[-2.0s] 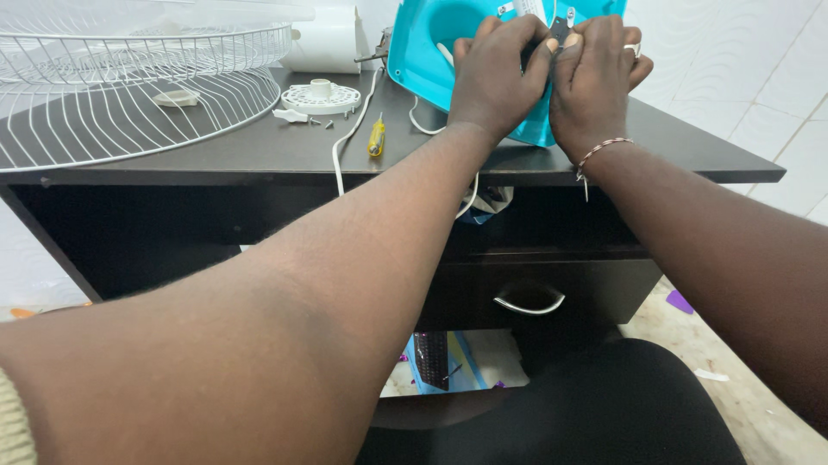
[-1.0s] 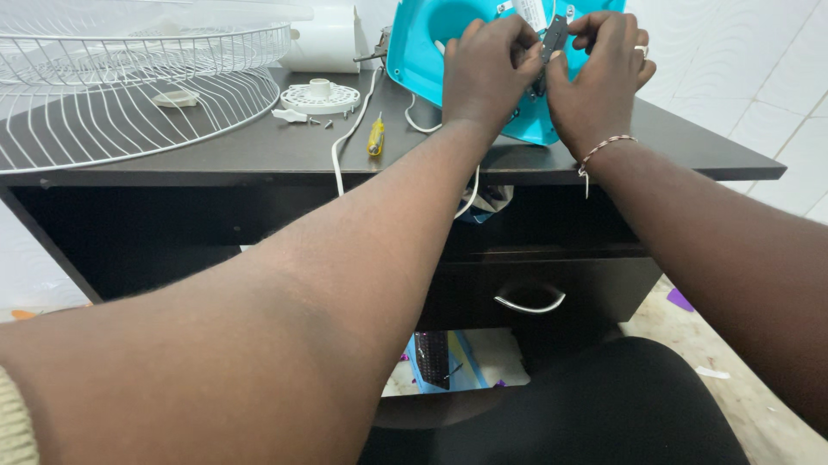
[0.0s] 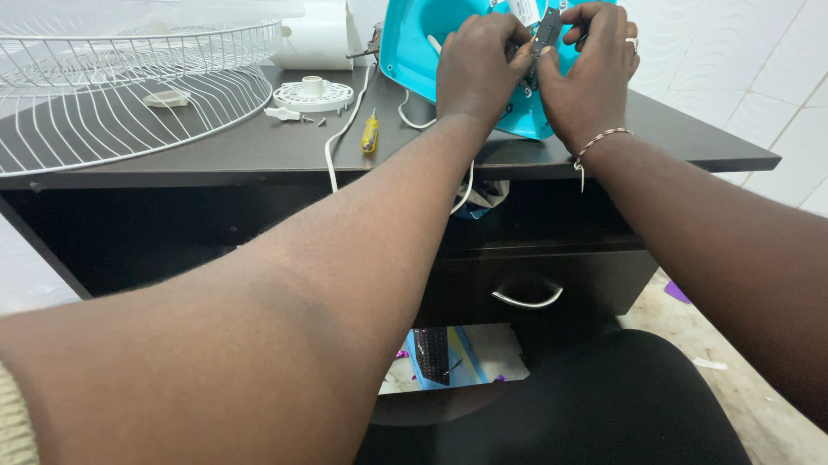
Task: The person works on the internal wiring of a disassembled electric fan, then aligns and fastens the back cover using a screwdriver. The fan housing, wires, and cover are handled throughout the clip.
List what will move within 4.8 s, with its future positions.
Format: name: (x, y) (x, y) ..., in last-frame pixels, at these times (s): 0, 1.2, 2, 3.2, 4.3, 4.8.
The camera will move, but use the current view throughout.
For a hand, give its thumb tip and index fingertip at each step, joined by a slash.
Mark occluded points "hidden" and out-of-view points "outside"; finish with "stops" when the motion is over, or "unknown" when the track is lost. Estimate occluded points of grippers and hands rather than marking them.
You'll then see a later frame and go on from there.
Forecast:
left hand: (535, 46)/(523, 43) (532, 53)/(514, 48) (537, 53)/(519, 40) (535, 53)/(522, 43) (532, 53)/(525, 42) (503, 22)/(498, 28)

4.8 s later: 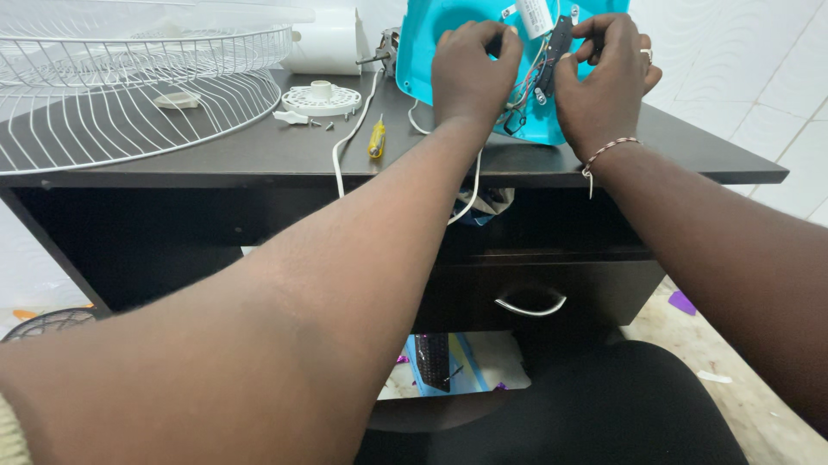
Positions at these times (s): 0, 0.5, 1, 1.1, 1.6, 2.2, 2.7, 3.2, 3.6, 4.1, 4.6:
teal plastic fan base: (516, 48) (520, 53) (511, 61) (511, 62) (513, 54) (515, 43) (508, 30) stops
left hand: (512, 32)/(507, 38) (481, 20)/(477, 16) (441, 50)/(429, 49) (402, 48)/(389, 54) (353, 93)/(344, 89) (360, 107)/(347, 105) (357, 113)/(342, 103) (324, 110)/(336, 107) (319, 106)/(328, 102) (317, 101)/(317, 101) (323, 87)/(323, 86)
right hand: (573, 66)/(581, 37) (579, 66)/(588, 34) (579, 73)/(584, 44) (580, 71)/(581, 44) (581, 72)/(579, 50) (562, 75)/(561, 68) (540, 75)/(545, 94) (543, 74)/(547, 91) (562, 64)/(568, 83) (596, 110)/(592, 100) (573, 121)/(581, 119)

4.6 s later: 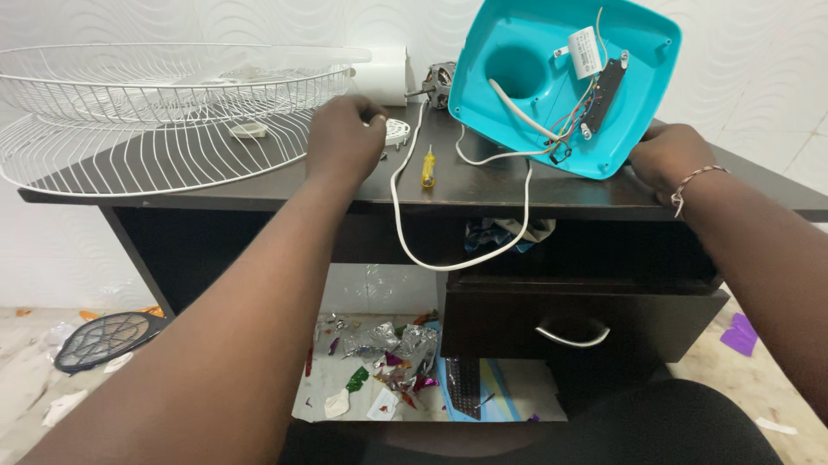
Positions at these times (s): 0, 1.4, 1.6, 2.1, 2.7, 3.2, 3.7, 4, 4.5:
white power cord: (474, 262) (502, 265) (494, 264) (488, 262) stops
left hand: (380, 120)/(379, 119) (535, 192)/(527, 190) (497, 164)/(492, 148) (497, 184)/(483, 175) (461, 117)/(471, 114) (443, 79)/(428, 59) (462, 22)/(441, 35) (495, 56)/(467, 40) (480, 107)/(487, 86)
right hand: (620, 152)/(628, 150) (647, 119)/(645, 123) (650, 119)/(645, 124) (652, 121)/(646, 122) (650, 118)/(645, 121) (643, 118)/(642, 122) (643, 117)/(639, 120) (644, 118)/(642, 122) (650, 117)/(645, 120)

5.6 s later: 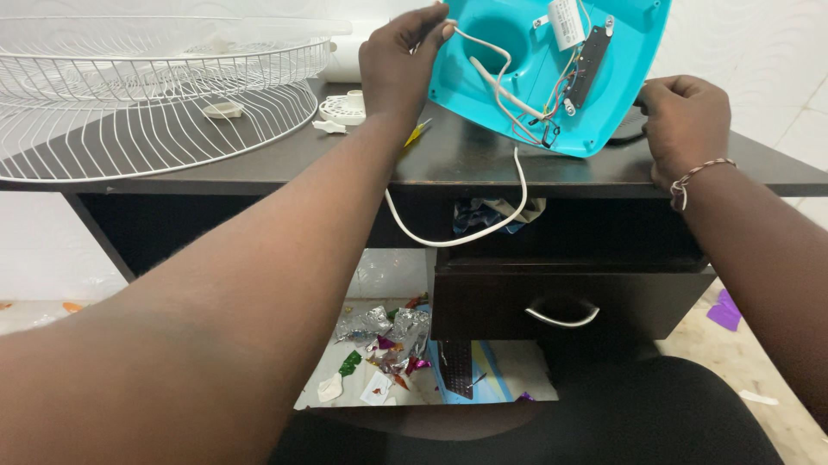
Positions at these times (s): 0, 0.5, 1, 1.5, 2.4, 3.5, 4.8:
teal plastic fan base: (547, 58) (552, 55) (534, 54) (531, 50) (524, 57) (478, 75) (507, 83)
dark grey vented cover plate: (629, 125) (629, 125) (627, 117) (644, 136) (661, 150) (601, 56) (619, 21)
left hand: (449, 32)/(441, 9) (455, 44)/(456, 16) (436, 39)/(437, 13) (435, 36)/(429, 19) (434, 39)/(404, 19) (446, 39)/(430, 26) (439, 35)/(445, 7)
right hand: (644, 89)/(637, 92) (641, 91)/(637, 92) (601, 125)/(638, 137) (651, 152)/(705, 170) (696, 197)/(722, 209) (729, 64)/(734, 29) (609, 91)/(594, 104)

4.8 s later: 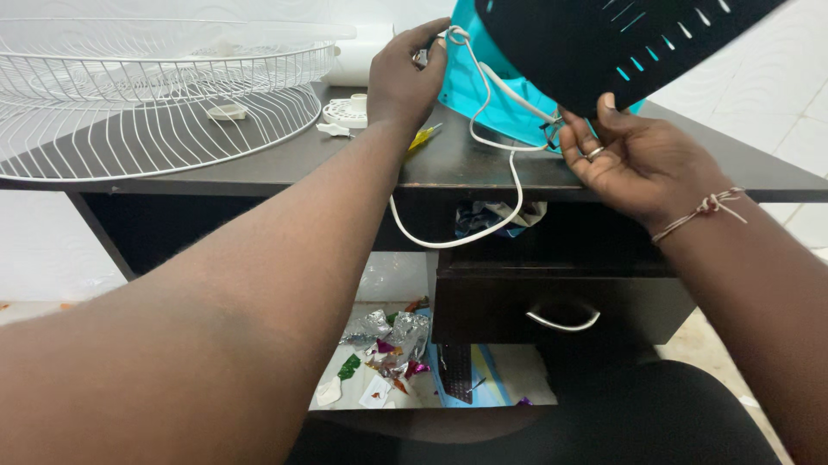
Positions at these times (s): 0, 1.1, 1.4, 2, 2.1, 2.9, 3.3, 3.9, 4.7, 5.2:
teal plastic fan base: (507, 90) (519, 101) (519, 101) (519, 101) (519, 101) (519, 101) (519, 101) (481, 100) (477, 104) (476, 93)
dark grey vented cover plate: (615, 32) (531, 56) (566, 63) (637, 61) (636, 63) (638, 60) (627, 63) (605, 72) (590, 54) (593, 60)
left hand: (440, 44)/(446, 18) (436, 32)/(442, 48) (441, 36)/(446, 39) (468, 58)/(435, 71) (482, 88)/(443, 96) (498, 64)/(491, 58) (484, 65)/(484, 71) (467, 42)/(458, 39) (495, 55)/(474, 58) (502, 65)/(470, 73)
right hand: (606, 99)/(592, 112) (561, 98)/(562, 118) (591, 105)/(586, 116) (625, 97)/(610, 108) (625, 98)/(611, 108) (627, 98)/(610, 114) (608, 103)/(597, 117) (593, 115)/(588, 128) (571, 116)/(582, 131) (582, 124)/(580, 124)

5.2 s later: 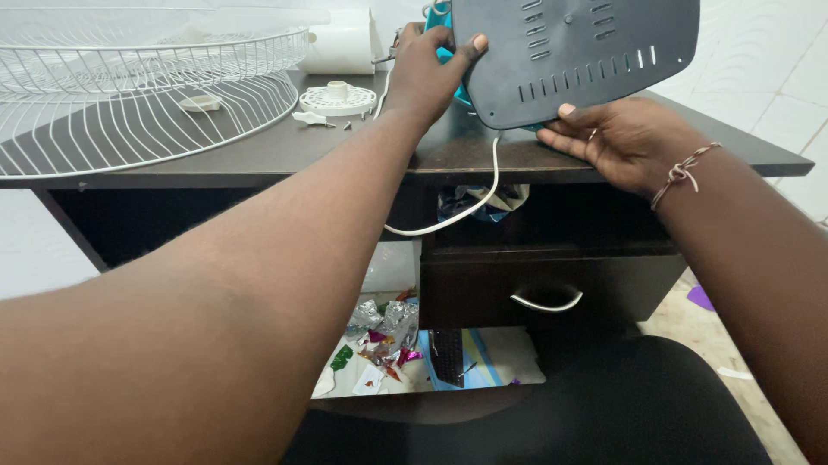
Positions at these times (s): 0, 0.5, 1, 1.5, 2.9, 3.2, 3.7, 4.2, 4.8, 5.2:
teal plastic fan base: (453, 71) (449, 41) (445, 6) (441, 7) outside outside (445, 5) (559, 107) stops
dark grey vented cover plate: (573, 39) (570, 36) (561, 59) (546, 54) (544, 49) (546, 47) (574, 49) (557, 41) (500, 22) (551, 43)
left hand: (483, 46)/(451, 55) (479, 35)/(452, 43) (473, 28)/(451, 29) (475, 37)/outside (484, 40)/outside (486, 36)/(435, 13) (467, 19)/(423, 8) (465, 18)/(430, 1) outside/(391, 11) outside/(417, 11)
right hand: (564, 104)/(562, 105) (573, 90)/(575, 104) (597, 97)/(677, 70) (603, 82)/(637, 92) (606, 75)/(632, 32) (608, 78)/(630, 58) (663, 52)/(677, 28) outside (584, 29)/(586, 18) outside

